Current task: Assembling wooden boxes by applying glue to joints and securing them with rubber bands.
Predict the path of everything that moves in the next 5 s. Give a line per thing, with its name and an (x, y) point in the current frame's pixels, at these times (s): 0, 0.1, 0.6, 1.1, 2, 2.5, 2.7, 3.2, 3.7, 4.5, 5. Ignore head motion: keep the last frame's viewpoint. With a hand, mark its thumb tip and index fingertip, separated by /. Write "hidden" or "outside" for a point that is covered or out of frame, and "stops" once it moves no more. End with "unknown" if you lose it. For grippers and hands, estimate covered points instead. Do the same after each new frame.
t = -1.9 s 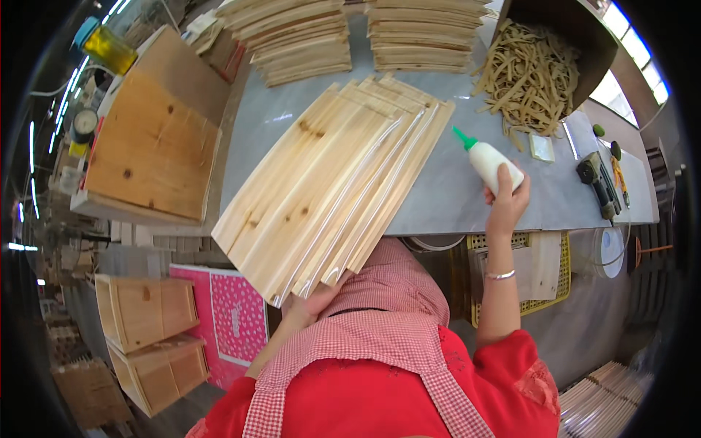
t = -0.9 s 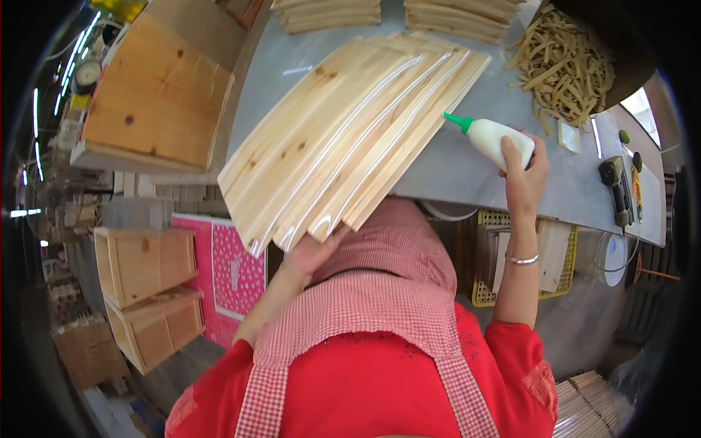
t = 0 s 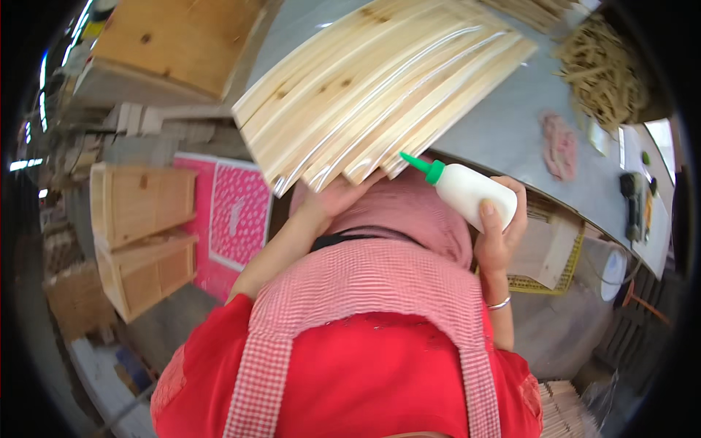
white glue bottle with green nozzle: (471, 194) (515, 184) (592, 171) (598, 184) stops
knotty wooden side panel: (334, 85) (341, 82) (337, 86) (314, 71) (228, 32) outside (244, 18) (229, 57) (234, 66) (269, 85) (325, 48)
framed knotty wooden panel: (389, 109) (393, 111) (400, 114) (350, 112) (236, 61) outside (286, 25) (277, 73) (284, 90) (271, 117) (265, 129)
pale wooden side panel: (422, 113) (421, 114) (433, 116) (426, 102) outside hidden hidden hidden hidden hidden hidden
wooden panel with small knot: (460, 104) (457, 112) (467, 110) (400, 90) (400, 90) (400, 90) (400, 90) (414, 80) (425, 96) (449, 108) (444, 92)
left hand: (335, 143)/(363, 134) (338, 148)/(359, 140) (276, 148)/(304, 133) (232, 134)/(261, 101) (168, 185)/(187, 119) (181, 145)/(204, 78) (172, 156)/(195, 91) (165, 181)/(192, 123) (170, 190)/(193, 138) (243, 185)/(235, 142) (325, 127)/(311, 97)
right hand: (485, 201)/(496, 183) (526, 198)/(536, 187) (591, 177)/(599, 187) (517, 109)/(524, 98) unknown

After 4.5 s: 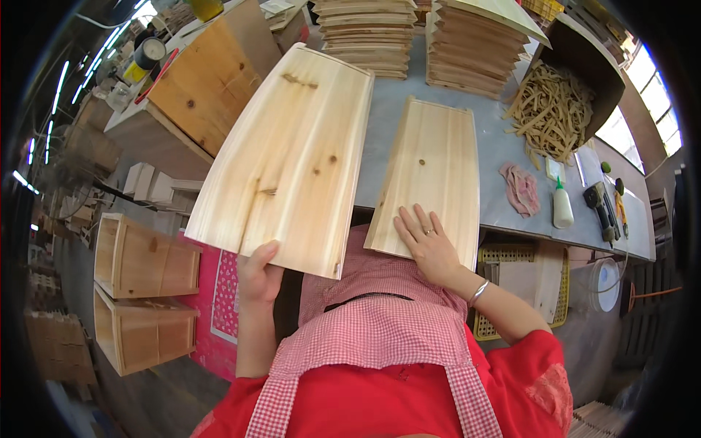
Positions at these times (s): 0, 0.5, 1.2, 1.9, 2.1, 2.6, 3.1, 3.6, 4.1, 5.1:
knotty wooden side panel: (294, 166) (334, 140) (367, 138) (356, 137) (360, 136) (362, 136) (361, 134) (363, 134) (360, 138) (363, 145)
thin square plywood sheet: (517, 287) (517, 287) (517, 287) (517, 287) (517, 287) (517, 287) (517, 286) (520, 284) (530, 137) (434, 70)
left hand: (272, 246)/(262, 213) (336, 204)/(323, 180) (361, 221)/(356, 198) (345, 209)/(335, 189) (346, 207)/(336, 186) (350, 206)/(342, 186) (348, 207)/(341, 189) (354, 206)/(346, 185) (357, 219)/(356, 204) (361, 231)/(359, 218)
right hand: (416, 247)/(400, 216) (411, 236)/(394, 208) (407, 245)/(395, 214) (538, 259)/(548, 257) (491, 304)/(508, 298) (492, 302)/(503, 289) (496, 286)/(504, 269) (540, 296)/(544, 293) (564, 169)/(564, 160) (445, 70)/(450, 62)

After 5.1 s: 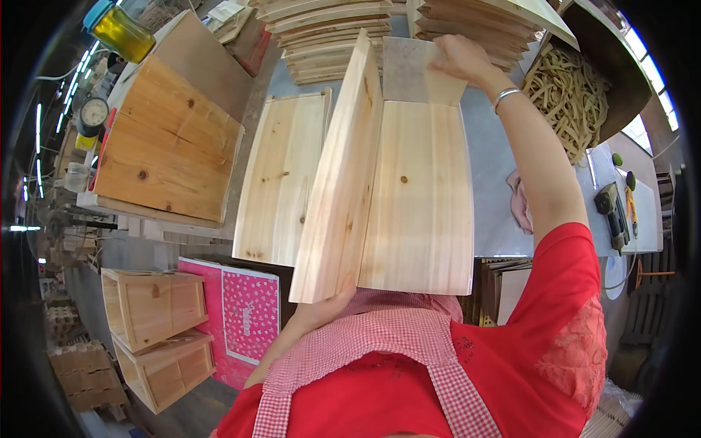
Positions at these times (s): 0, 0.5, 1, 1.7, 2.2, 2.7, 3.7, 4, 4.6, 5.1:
knotty wooden side panel: (343, 175) (348, 179) (351, 166) (355, 169) (358, 175) (363, 175) (372, 181) (352, 196) stops
framed knotty wooden panel: (279, 175) (279, 175) (279, 175) (279, 175) (279, 175) (279, 175) (279, 175) (280, 192) (199, 206) (440, 110)
pale wooden side panel: (531, 13) (531, 13) (531, 13) (545, 17) (542, 209) (508, 191) (496, 186) (494, 188) (355, 428) (355, 428)
wooden panel with small knot: (422, 195) (422, 195) (422, 195) (422, 195) (422, 195) (422, 195) (421, 200) (433, 209) stops
thin square plywood sheet: (422, 72) (420, 73) (422, 72) (425, 73) (424, 74) (425, 71) (416, 75) (412, 91) (412, 91) hidden
left hand: (350, 280)/(347, 264) (347, 287)/(346, 271) (357, 278)/(346, 254) (317, 141)/(304, 102) (399, 41)/(395, 31) (390, 36)/(385, 31) (396, 42)/(382, 31) (244, 233)/(246, 236) (259, 270)/(242, 242) (472, 307)/(461, 285)
right hand: (435, 65)/(441, 53) (429, 67)/(437, 58) (423, 60)/(432, 43) (534, 74)/(539, 67) (527, 290)/(536, 281) (501, 271)/(507, 262) (490, 282)/(499, 265) (573, 278)/(569, 255) (602, 270)/(622, 228) (538, 318)/(530, 273)

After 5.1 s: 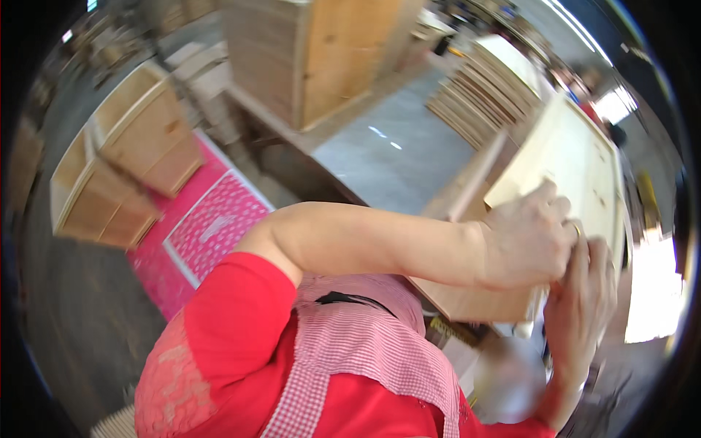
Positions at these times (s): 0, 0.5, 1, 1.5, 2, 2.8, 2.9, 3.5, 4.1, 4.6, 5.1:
knotty wooden side panel: (466, 186) (466, 186) (461, 184) (423, 233) (417, 234) (431, 236) (424, 233) (390, 241) (419, 233) stops
framed knotty wooden panel: (564, 175) (530, 212) (517, 204) (519, 220) (512, 219) (500, 234) (501, 232) (484, 219) (502, 218) stops
pale wooden side panel: (509, 301) (509, 301) (509, 301) hidden hidden (498, 311) (493, 311) (463, 316) (494, 315) stops
wooden panel with small knot: (455, 298) (455, 298) (455, 298) (466, 276) (460, 280) (461, 281) (454, 278) (416, 281) (435, 279) stops
tan rubber band: hidden hidden hidden hidden hidden hidden hidden hidden (529, 270) (590, 254) (507, 320)
left hand: (547, 250)/(544, 239) (458, 240)/(475, 183) (441, 231)/(466, 198) (433, 216)/(454, 191) (437, 217)/(455, 197) (428, 207)/(452, 183) (421, 218)/(438, 183) (361, 251)/(367, 241) (347, 233)/(357, 213) (478, 222)/(520, 178) (475, 308)/(473, 312)
right hand: (565, 274)/(578, 231) (530, 282)/(535, 250) (516, 271)/(519, 240) (501, 259)/(509, 250) (509, 293)/(540, 269) (522, 314)/(540, 297) (503, 317)/(528, 300) (439, 320)/(453, 313) (529, 274)/(530, 278) (582, 261)/(587, 258) (464, 345)/(477, 338)

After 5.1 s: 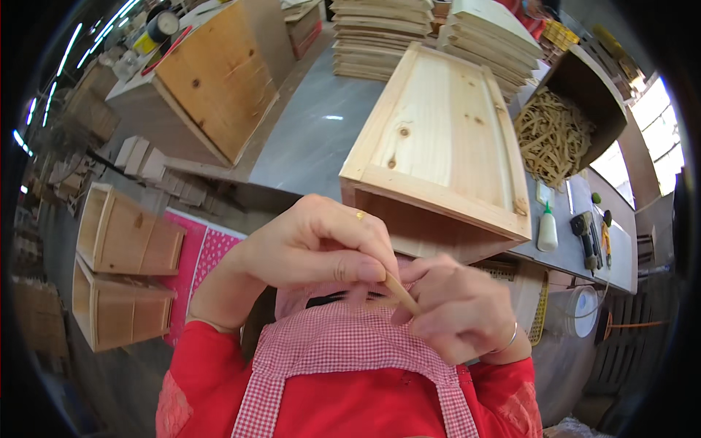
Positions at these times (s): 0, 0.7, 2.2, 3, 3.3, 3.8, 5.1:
knotty wooden side panel: (350, 197) (350, 197) (346, 210) (362, 130) (350, 134) (345, 123) (349, 207)
framed knotty wooden panel: (444, 137) (444, 137) (438, 132) (436, 143) (440, 142) (438, 123) (449, 130)
pale wooden side panel: (487, 246) (487, 246) hidden (470, 239) (465, 237) (464, 237) (484, 254)
tan rubber band: (399, 291) (434, 189) (447, 115) (425, 110) (424, 79) (448, 105) (448, 105)
pink cloth rag: (523, 203) (523, 203) (523, 203) hidden hidden hidden (504, 202)
left hand: (382, 278)/(392, 281) (303, 238)/(312, 222) (504, 249)/(523, 237) (363, 198)/(361, 156) (369, 196)/(363, 152) (371, 194)/(346, 136) (376, 77)/(389, 35)
right hand: (404, 320)/(404, 313) (497, 280)/(500, 283) (510, 101)/(511, 103) (435, 104)/(439, 102) (420, 77)/(416, 73) (393, 161)/(362, 158) (504, 212)/(505, 202)

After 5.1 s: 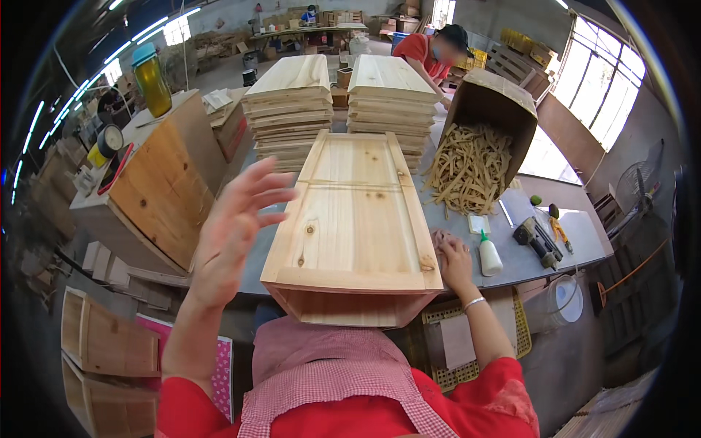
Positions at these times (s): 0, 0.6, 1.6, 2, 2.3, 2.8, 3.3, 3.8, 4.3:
framed knotty wooden panel: (353, 214) (353, 214) (353, 214) (353, 214) (353, 214) (353, 214) (353, 214) (354, 235) (356, 226)
tan rubber band: hidden hidden hidden (453, 198) (431, 163) (329, 312) (362, 324) (361, 266) (354, 288)
pink cloth rag: (441, 246) (460, 243) (454, 248) stops
left hand: (251, 218)/(268, 163) (480, 289)/(470, 268) (221, 265)/(219, 235) (230, 244)/(232, 216) (321, 233)/(322, 173) (272, 351)/(261, 338) (258, 316)/(264, 310) (269, 325)/(282, 314) (305, 156)/(303, 174)
right hand: (443, 256)/(442, 246) (453, 241)/(461, 215) (435, 197)/(443, 201) (456, 187)/(460, 191) (436, 161)/(436, 161) (385, 330)/(415, 313) (449, 313)/(453, 315) (425, 320)/(422, 313) (415, 165)/(415, 174)

